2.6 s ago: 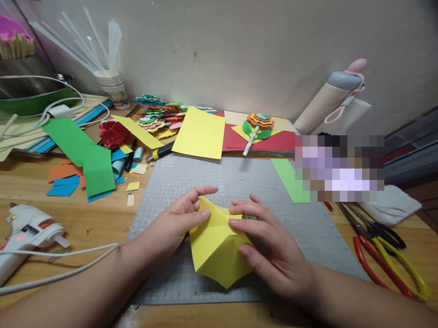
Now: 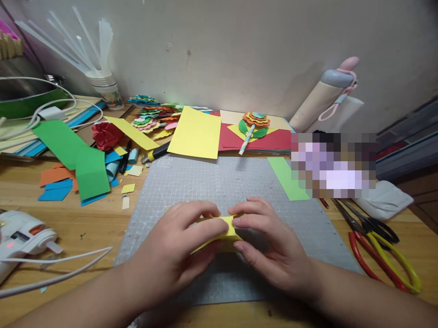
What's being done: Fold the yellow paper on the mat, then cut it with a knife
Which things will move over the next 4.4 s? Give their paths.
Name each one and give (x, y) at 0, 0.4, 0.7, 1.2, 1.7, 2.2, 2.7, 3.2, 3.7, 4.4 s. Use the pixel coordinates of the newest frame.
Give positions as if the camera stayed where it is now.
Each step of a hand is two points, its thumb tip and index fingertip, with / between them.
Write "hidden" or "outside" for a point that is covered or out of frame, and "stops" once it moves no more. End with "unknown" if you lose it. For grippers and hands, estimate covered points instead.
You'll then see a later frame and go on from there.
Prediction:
creased yellow origami paper: (223, 231) (227, 232) (231, 240) (227, 238) (230, 245) (229, 246) (230, 253) (225, 283) (236, 280) (225, 239)
left hand: (210, 243)/(233, 231) (213, 243)/(229, 243) (217, 251)/(230, 253) (217, 249)/(222, 243) (218, 249)/(228, 256) (227, 249)/(234, 253) (226, 253)/(230, 264) (227, 253)/(215, 254) (229, 250)/(209, 264) (209, 219)/(193, 241)
right hand: (241, 242)/(234, 227) (238, 246)/(234, 240) (237, 253)/(233, 249) (240, 246)/(235, 244) (241, 250)/(236, 255) (240, 251)/(237, 242) (239, 257)/(237, 264) (227, 254)/(234, 258) (226, 257)/(234, 254) (233, 238)/(224, 243)

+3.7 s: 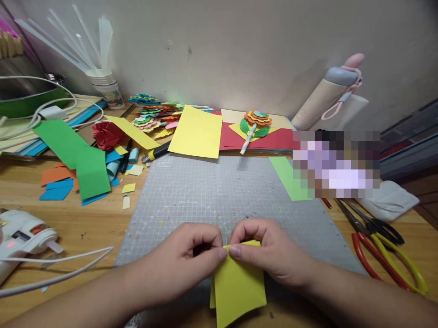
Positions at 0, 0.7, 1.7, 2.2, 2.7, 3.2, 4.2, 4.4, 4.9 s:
creased yellow origami paper: (237, 282) (226, 240) (228, 218) (232, 219) (232, 224) (231, 215) (230, 209) (228, 209) (223, 225)
left hand: (230, 251)/(210, 265) (210, 220)/(193, 242) (211, 218)/(197, 239) (221, 226)/(217, 248) (219, 230)/(221, 247) (215, 221)/(212, 237) (214, 216)/(199, 236) (216, 214)/(201, 232) (210, 231)/(209, 234)
right hand: (227, 259)/(235, 255) (234, 240)/(224, 244) (238, 221)/(230, 229) (235, 242)/(232, 254) (235, 248)/(229, 253) (237, 238)/(239, 260) (233, 230)/(237, 239) (235, 224)/(237, 235) (234, 235)/(248, 245)

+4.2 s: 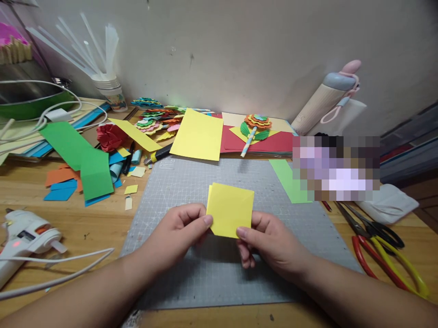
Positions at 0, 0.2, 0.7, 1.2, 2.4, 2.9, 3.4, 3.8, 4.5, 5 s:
creased yellow origami paper: (231, 210) (229, 211) (223, 227) (219, 226) (221, 227) (219, 226) (218, 224) stops
left hand: (216, 218)/(201, 237) (218, 216)/(202, 233) (212, 233)/(210, 235) (206, 233)/(208, 230) (203, 237)/(198, 242) (213, 245)/(210, 252) (199, 257)/(211, 257) (194, 269)/(215, 254) (201, 278)/(212, 255) (206, 264)/(211, 254)
right hand: (234, 232)/(238, 241) (235, 225)/(238, 236) (234, 237)/(248, 247) (227, 250)/(215, 246) (246, 249)/(233, 243) (225, 246)/(221, 249) (226, 249)/(220, 252) (223, 249)/(218, 252) (221, 239)/(221, 244) (220, 246)/(220, 244)

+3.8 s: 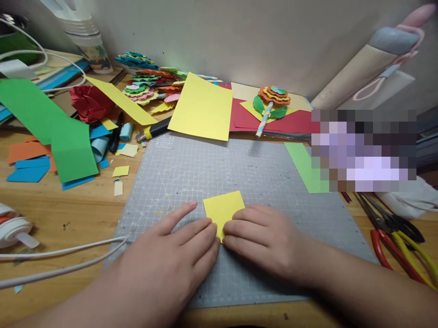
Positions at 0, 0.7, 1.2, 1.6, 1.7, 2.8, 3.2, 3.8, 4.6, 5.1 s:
left hand: (199, 268)/(223, 249) (207, 277)/(219, 250) (213, 263)/(218, 249) (213, 265)/(217, 249) (213, 264)/(217, 249) (210, 278)/(223, 248) (207, 279)/(226, 245) (212, 284)/(226, 247) (208, 277)/(225, 245) (216, 264)/(224, 245)
right hand: (234, 245)/(226, 247) (230, 233)/(230, 239) (229, 240)/(230, 238) (227, 238)/(228, 241) (226, 237)/(227, 241) (228, 231)/(229, 237) (236, 231)/(237, 239) (235, 229)/(236, 238) (243, 223)/(250, 231) (243, 221)/(252, 230)

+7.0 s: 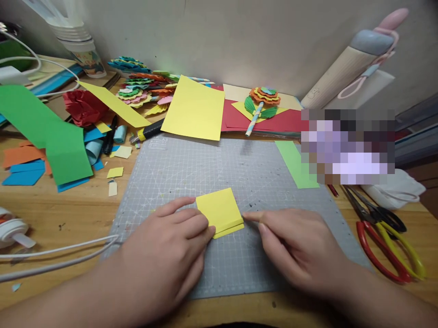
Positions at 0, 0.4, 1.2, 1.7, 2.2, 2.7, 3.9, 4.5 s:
creased yellow origami paper: (220, 212) (219, 212) (218, 212) (217, 213) (220, 212) (221, 216) (220, 213) (203, 213)
left hand: (205, 244)/(221, 239) (202, 243)/(217, 242) (201, 247)/(215, 244) (197, 244)/(213, 243) (220, 237)/(216, 235) (221, 240)/(222, 234) (214, 236)/(218, 230) (208, 231)/(205, 241)
right hand: (259, 231)/(263, 250) (243, 268)/(228, 266) (237, 276)/(221, 268) (244, 230)/(243, 243) (250, 214)/(242, 216) (241, 229)/(237, 231) (224, 229)/(238, 249) (239, 245)/(217, 237)

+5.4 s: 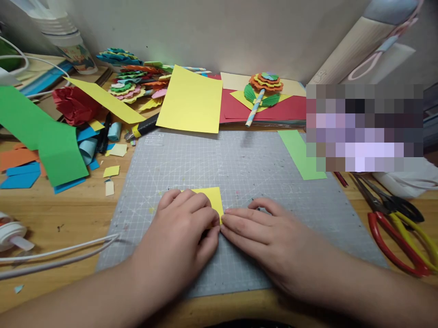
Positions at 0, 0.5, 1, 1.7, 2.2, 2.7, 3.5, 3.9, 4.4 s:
left hand: (216, 224)/(217, 231) (213, 220)/(209, 227) (212, 218)/(209, 227) (209, 220)/(208, 227) (209, 222)/(207, 230) (206, 221)/(196, 230) (200, 222)/(185, 230) (196, 222)/(176, 230) (192, 221)/(190, 226)
right hand: (252, 246)/(219, 236) (251, 241)/(219, 231) (246, 249)/(218, 231) (250, 244)/(219, 233) (239, 255)/(216, 232) (240, 247)/(212, 228) (239, 248)/(212, 229) (236, 245)/(208, 228) (231, 244)/(208, 229)

